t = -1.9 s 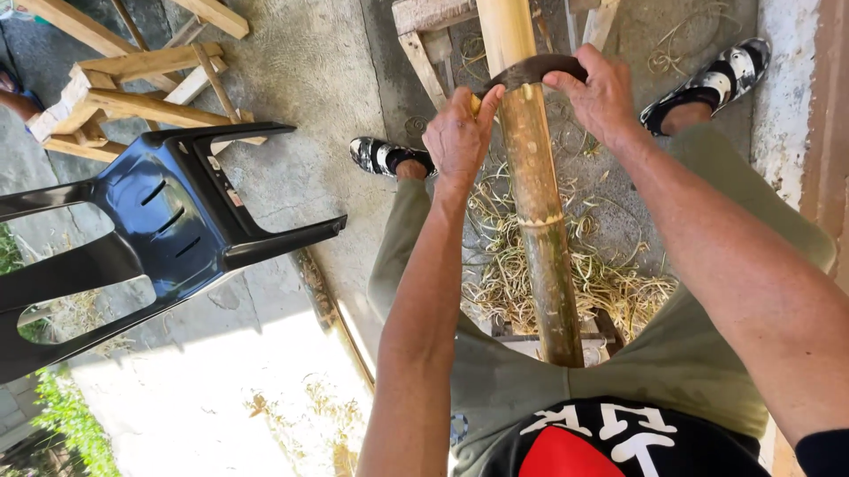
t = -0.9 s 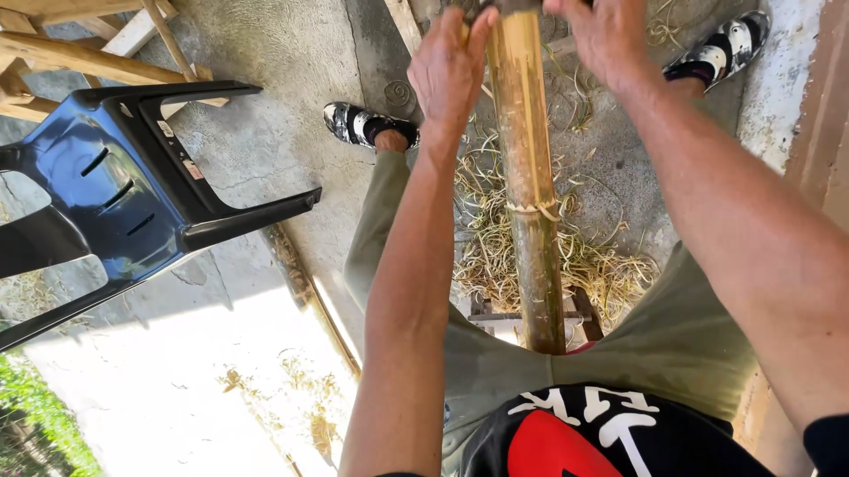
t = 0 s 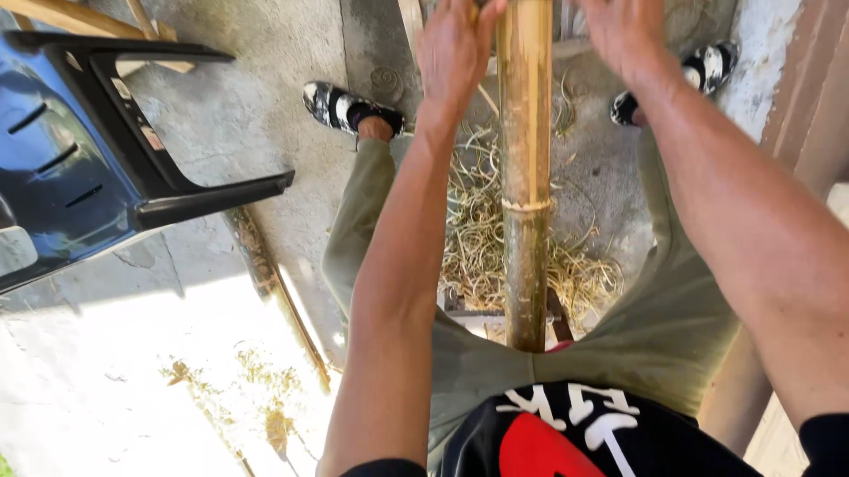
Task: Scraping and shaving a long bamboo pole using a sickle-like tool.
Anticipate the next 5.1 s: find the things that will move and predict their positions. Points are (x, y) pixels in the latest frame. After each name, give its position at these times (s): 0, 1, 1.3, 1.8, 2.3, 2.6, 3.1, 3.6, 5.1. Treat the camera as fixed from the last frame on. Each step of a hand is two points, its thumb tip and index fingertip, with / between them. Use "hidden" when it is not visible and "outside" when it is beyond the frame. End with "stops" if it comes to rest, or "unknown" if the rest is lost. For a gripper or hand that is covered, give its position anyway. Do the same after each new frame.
curved sickle with yellow handle: hidden (526, 3) (519, 1) (525, 184) (528, 132) (530, 99) (529, 92) (537, 31) (542, 180)
left hand: (504, 17)/(477, 28) (491, 21)/(469, 32) (492, 17)/(471, 13) (495, 192)/(479, 185) unknown
right hand: (586, 8)/(587, 17) (563, 9)/(581, 11) (559, 20)/(581, 8) (557, 197)/(574, 205) (568, 9)/(582, 8) (560, 105)/(586, 117) (561, 109)/(579, 116) (554, 50)/(569, 47) (567, 188)/(565, 187)

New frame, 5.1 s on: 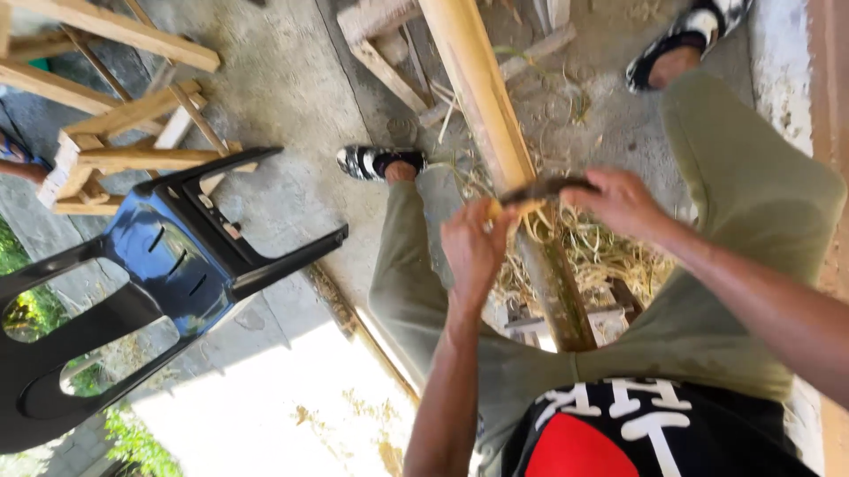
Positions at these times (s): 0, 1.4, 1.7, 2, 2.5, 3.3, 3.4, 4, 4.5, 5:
curved sickle with yellow handle: (536, 191) (505, 74) (487, 38) (533, 140) (528, 145) (544, 227) (531, 190) (525, 184) (523, 175) (526, 182)
left hand: (511, 207)/(491, 199) (477, 103)/(456, 102) (478, 52)/(449, 48) (515, 170)/(491, 168) (507, 178)/(484, 172) (522, 251)/(501, 243) (510, 217)/(490, 213) (505, 216)/(487, 210) (505, 205)/(487, 195) (511, 218)/(494, 213)
right hand: (566, 191)/(567, 189) (535, 77)/(544, 72) (529, 42)/(534, 40) (557, 144)/(564, 147) (553, 155)/(572, 153) (568, 225)/(577, 217) (557, 197)/(563, 189) (547, 190)/(577, 185) (547, 183)/(577, 178) (552, 190)/(578, 180)

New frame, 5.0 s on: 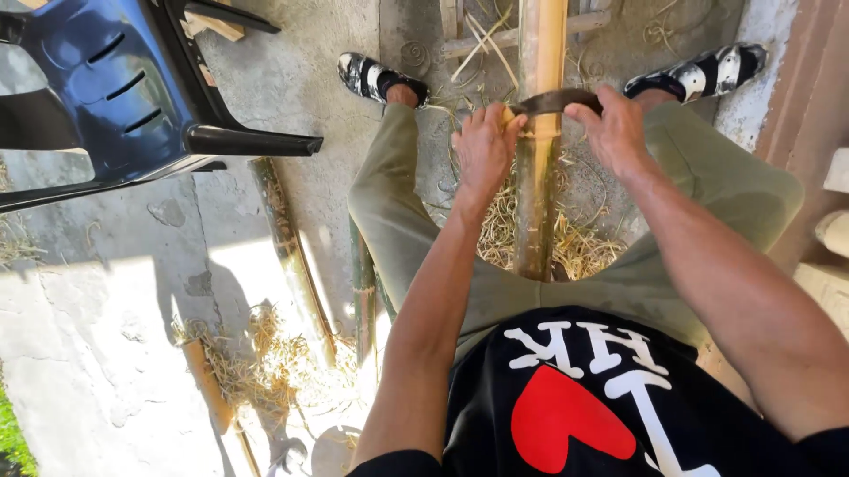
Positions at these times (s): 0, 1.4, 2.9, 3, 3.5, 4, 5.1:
curved sickle with yellow handle: (547, 102) (547, 131) (400, 132) (400, 129) (387, 127) (384, 120) (381, 117)
long partly shaved bamboo pole: (543, 73) (543, 73) (527, 45) (531, 51) (532, 40) (532, 44) (530, 19)
left hand: (524, 131)/(507, 126) (528, 154)/(508, 146) (398, 183)/(378, 187) (397, 178)/(380, 186) (389, 173)/(377, 183) stops
right hand: (566, 118)/(589, 120) (568, 144)/(586, 152) (501, 202)/(545, 171) (501, 203)/(545, 174) (499, 202)/(542, 175) (496, 204)/(539, 178) (501, 209)/(545, 176)

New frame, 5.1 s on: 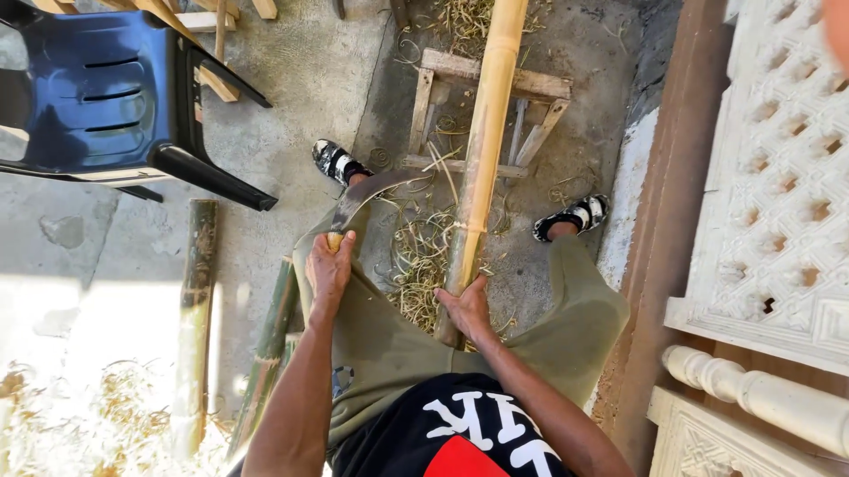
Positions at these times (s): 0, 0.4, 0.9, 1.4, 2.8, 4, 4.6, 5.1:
curved sickle with yellow handle: (363, 192) (358, 195) (359, 192) (343, 187) (346, 168) (490, 170) (502, 117) (501, 191)
long partly shaved bamboo pole: (482, 166) (478, 173) (478, 170) (481, 169) (481, 174) (473, 205) stops
left hand: (352, 233)/(335, 243) (352, 233)/(336, 247) (353, 232)/(337, 245) (344, 234)/(335, 244) (347, 218)/(336, 241) (472, 173)/(449, 179) (483, 121)/(465, 119) (484, 196)/(468, 187)
right hand: (437, 290)/(473, 275) (437, 289)/(472, 276) (437, 288)/(473, 274) (441, 288)/(475, 279) (451, 263)/(478, 259) (514, 180)/(520, 178) (517, 126)/(525, 136) (512, 202)/(531, 217)

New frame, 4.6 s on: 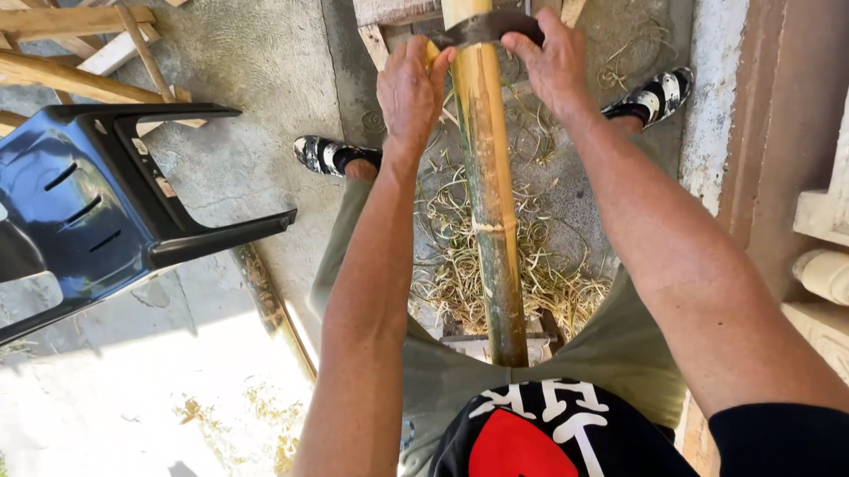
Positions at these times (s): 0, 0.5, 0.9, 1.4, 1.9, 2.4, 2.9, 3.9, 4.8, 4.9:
curved sickle with yellow handle: (479, 28) (506, 155) (508, 202) (498, 204) (499, 173) (501, 139) (509, 248) hidden (515, 251) (517, 273)
left hand: (453, 52)/(428, 54) (482, 177)/(459, 171) (485, 227)/(465, 225) (475, 223)/(455, 216) (462, 6)/(441, 1) (479, 158)/(456, 151) (492, 268)/(471, 263) unknown
right hand: (503, 39)/(525, 34) (525, 164)/(559, 163) (529, 215)/(549, 217) (524, 206)/(525, 196) (514, 12)/(517, 13) (518, 141)/(530, 133) (528, 248)/(543, 244) (524, 60)/(537, 58) (532, 254)/(551, 257) (533, 273)/(553, 278)

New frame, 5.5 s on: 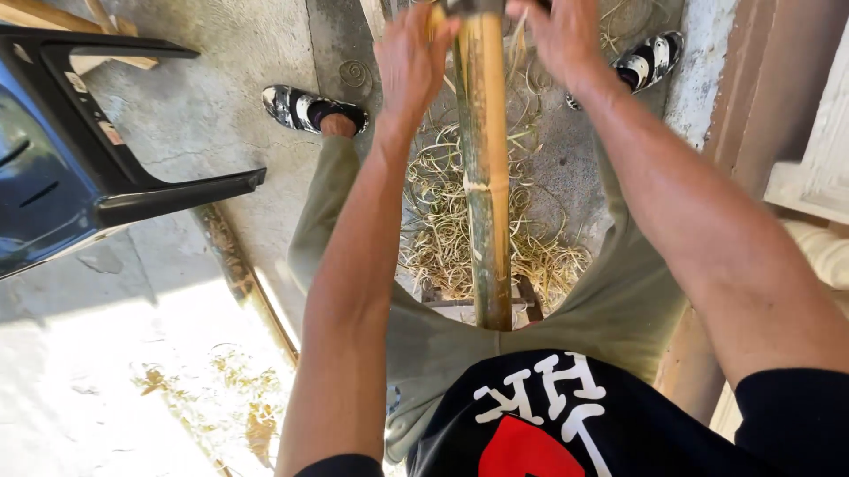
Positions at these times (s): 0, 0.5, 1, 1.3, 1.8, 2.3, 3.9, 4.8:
curved sickle with yellow handle: (475, 5) (484, 21) (503, 151) (508, 230) (484, 97) hidden hidden (476, 250)
left hand: (455, 46)/(433, 35) (461, 32)/(440, 18) (477, 168)/(456, 154) (483, 243)/(465, 232) (463, 116)/(446, 113) unknown
right hand: (511, 26)/(517, 9) (506, 38)/(533, 16) (519, 157)/(547, 152) (527, 228)/(543, 225) (501, 107)/(523, 109) (503, 33)/(516, 30) outside (495, 259)/(517, 257)

